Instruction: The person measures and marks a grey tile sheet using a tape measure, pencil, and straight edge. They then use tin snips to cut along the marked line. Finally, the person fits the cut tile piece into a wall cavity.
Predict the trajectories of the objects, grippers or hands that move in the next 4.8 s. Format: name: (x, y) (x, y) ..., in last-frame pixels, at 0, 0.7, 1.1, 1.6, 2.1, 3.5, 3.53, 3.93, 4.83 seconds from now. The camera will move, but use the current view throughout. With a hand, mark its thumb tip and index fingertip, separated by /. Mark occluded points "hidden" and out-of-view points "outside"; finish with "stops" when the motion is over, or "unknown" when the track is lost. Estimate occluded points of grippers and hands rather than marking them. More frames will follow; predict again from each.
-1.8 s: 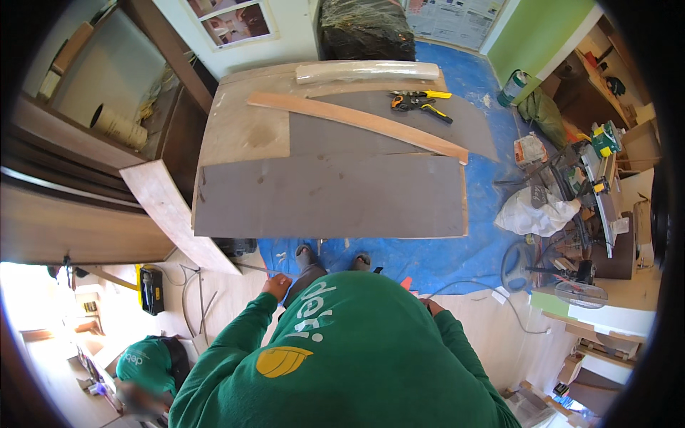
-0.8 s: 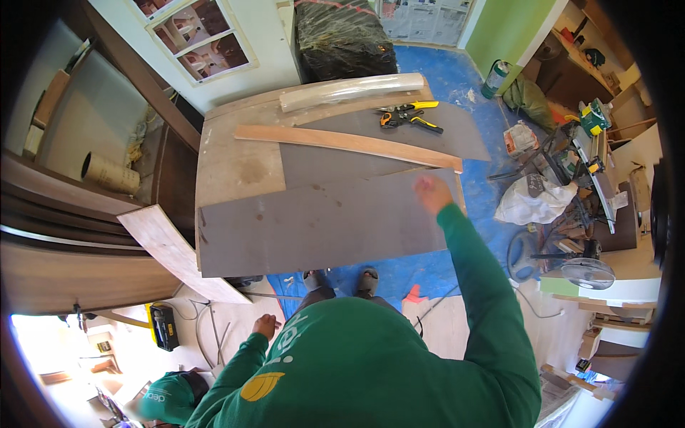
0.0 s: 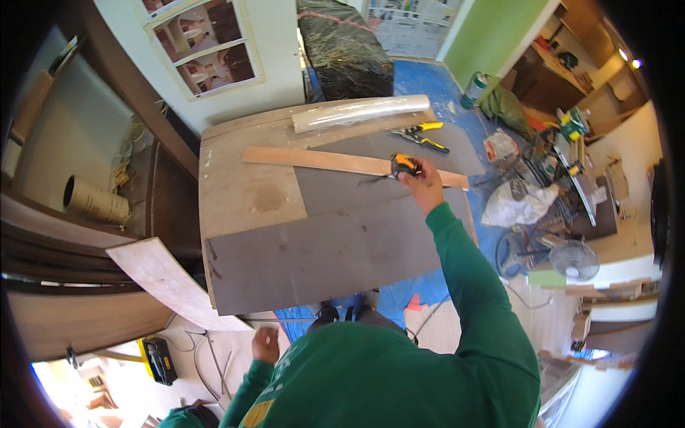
black and orange tape measure: (405, 166) (392, 262) (403, 259) (265, 252) (286, 246) (294, 253) stops
left hand: (275, 333)/(274, 331) (401, 268)/(395, 241) (407, 269)/(405, 245) (265, 259)/(266, 238) (292, 254)/(290, 239) (299, 259)/(296, 255) stops
right hand: (399, 176)/(409, 162) (405, 256)/(402, 253) (423, 260)/(425, 257) (465, 211)/(466, 213) (458, 208)/(462, 210) stops

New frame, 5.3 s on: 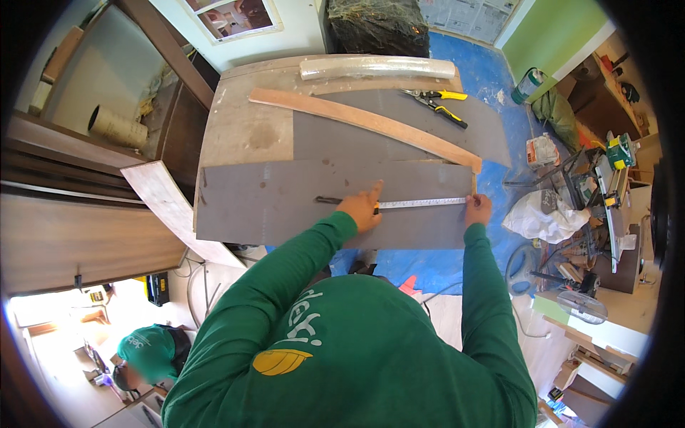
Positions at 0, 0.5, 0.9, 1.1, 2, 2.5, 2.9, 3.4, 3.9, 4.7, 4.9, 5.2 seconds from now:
black and orange tape measure: (376, 207) (424, 198) (367, 152) (309, 108) (356, 118) (351, 106) (351, 106) (351, 106) (351, 106) hidden hidden hidden
yellow and black tin snips: (436, 102) (436, 102) (436, 102) (436, 102) (436, 102) (436, 102) (441, 104) (467, 105) (367, 303) (340, 297) (339, 293) (337, 291)
left hand: (377, 216)/(376, 180) (429, 209)/(419, 166) (374, 161)/(360, 125) (318, 116)/(303, 88) (357, 131)/(365, 102) (347, 118)/(343, 88) (288, 180)/(277, 165) (290, 178)/(276, 163) (288, 230)/(291, 234) (318, 245)/(332, 251) stops
right hand: (468, 196)/(473, 197) (470, 221)/(484, 216) (496, 230)/(495, 228) (539, 265)/(538, 229) (575, 353)/(635, 308) (452, 118)/(454, 90) (457, 123)/(454, 87) (467, 121)/(477, 117) (359, 331)/(364, 298) (330, 310)/(335, 305) (329, 307)/(334, 304) (328, 305)/(333, 303)

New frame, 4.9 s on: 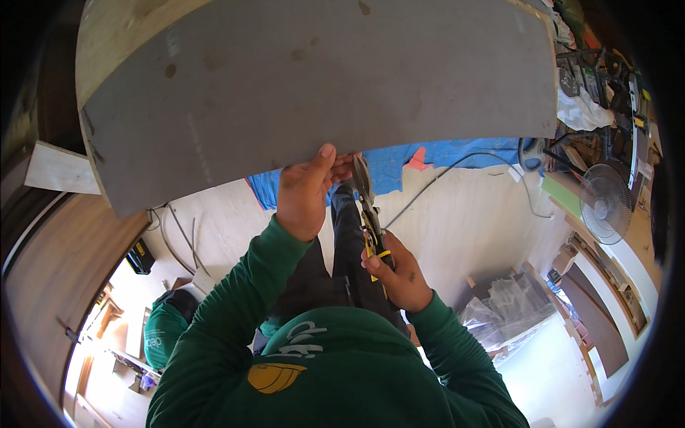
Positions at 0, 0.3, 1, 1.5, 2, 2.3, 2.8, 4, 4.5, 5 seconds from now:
left hand: (323, 146)/(349, 147) (323, 147)/(350, 155) (324, 148)/(348, 157) (327, 150)/(349, 153) (329, 150)/(350, 156) (329, 149)/(352, 155) (328, 149)/(352, 154) (327, 151)/(345, 163) (330, 155)/(342, 162) (331, 158)/(337, 168)
right hand: (365, 259)/(365, 238) (363, 256)/(364, 240) (366, 253)/(364, 254) (365, 252)/(361, 253) (366, 252)/(359, 253) (367, 251)/(360, 254) (369, 251)/(359, 256) (371, 255)/(364, 255) (371, 251)/(362, 251) (369, 254)/(361, 260)

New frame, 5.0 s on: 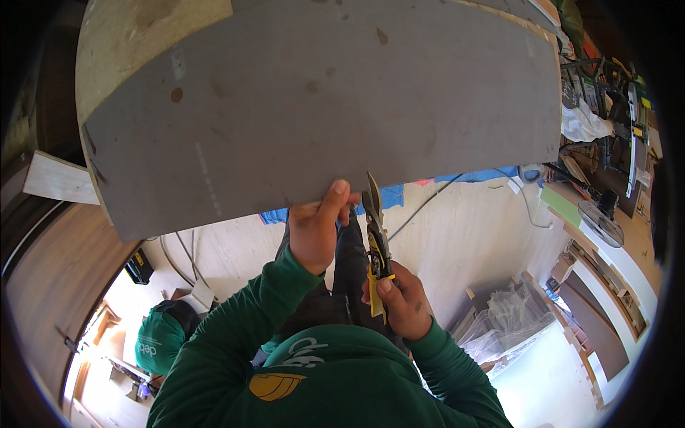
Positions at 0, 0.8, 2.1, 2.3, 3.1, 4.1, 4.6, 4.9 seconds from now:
yellow and black tin snips: (377, 245) (375, 243) (372, 240) (370, 237) (369, 234) (368, 230) (369, 227) (367, 223)
long grey tile sheet: (331, 103) (329, 107) (323, 109) (323, 111) (322, 112) stops
left hand: (342, 186)/(348, 195) (339, 194)/(347, 203) (336, 201)/(342, 212) (335, 202)/(342, 214) (333, 204)/(341, 219) (331, 204)/(340, 219) (332, 208)/(339, 220) (331, 209)/(340, 224)
right hand: (378, 280)/(369, 283) (378, 279)/(367, 280) (385, 269)/(364, 277) (383, 268)/(363, 272) (381, 264)/(363, 272) (384, 255)/(363, 266) (383, 253)/(362, 267) (382, 249)/(360, 263)

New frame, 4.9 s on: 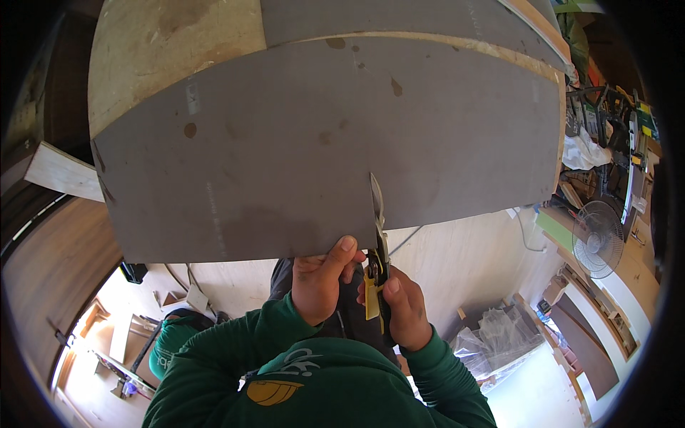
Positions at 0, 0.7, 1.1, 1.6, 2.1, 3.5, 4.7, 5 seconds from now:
yellow and black tin snips: (378, 251) (376, 245) (375, 242) (375, 240) (375, 239) (373, 232) (370, 230) (370, 224)
long grey tile sheet: (339, 144) (336, 145) (336, 140) (335, 140) (333, 141) hidden (322, 146) (321, 145)
left hand: (347, 238)/(354, 252) (344, 238)/(352, 252) (362, 283)/(358, 274) (333, 244)/(340, 183) (336, 245)/(339, 191) unknown
right hand: (392, 278)/(367, 287) (388, 272)/(365, 276) (387, 269)/(368, 279) (390, 265)/(366, 278) (388, 262)/(366, 278) (384, 255)/(365, 274) (386, 249)/(362, 269) (384, 243)/(360, 262)

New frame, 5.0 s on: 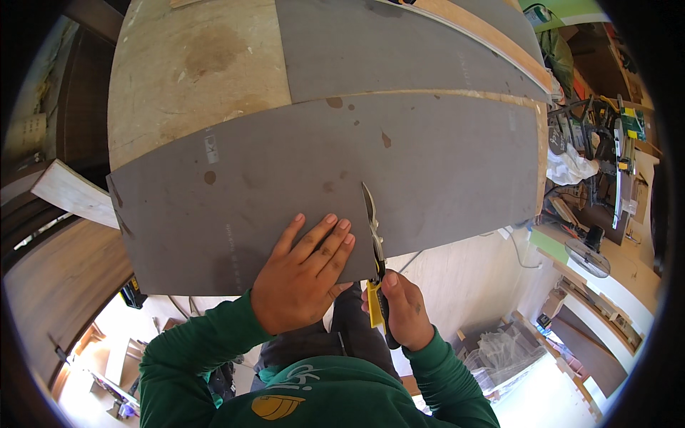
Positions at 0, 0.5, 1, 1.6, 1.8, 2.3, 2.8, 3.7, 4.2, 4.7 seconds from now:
yellow and black tin snips: (377, 257) (378, 252) (377, 249) (376, 246) (376, 246) (376, 242) (377, 237) (377, 232) (377, 228) (376, 224)
right hand: (389, 273)/(369, 290) (391, 266)/(370, 286) (390, 267)/(369, 285) (391, 261)/(366, 284) (390, 262)/(367, 286) (389, 258)/(369, 280) (390, 252)/(370, 277) (394, 245)/(374, 275) (392, 240)/(372, 270) (390, 236)/(371, 260)

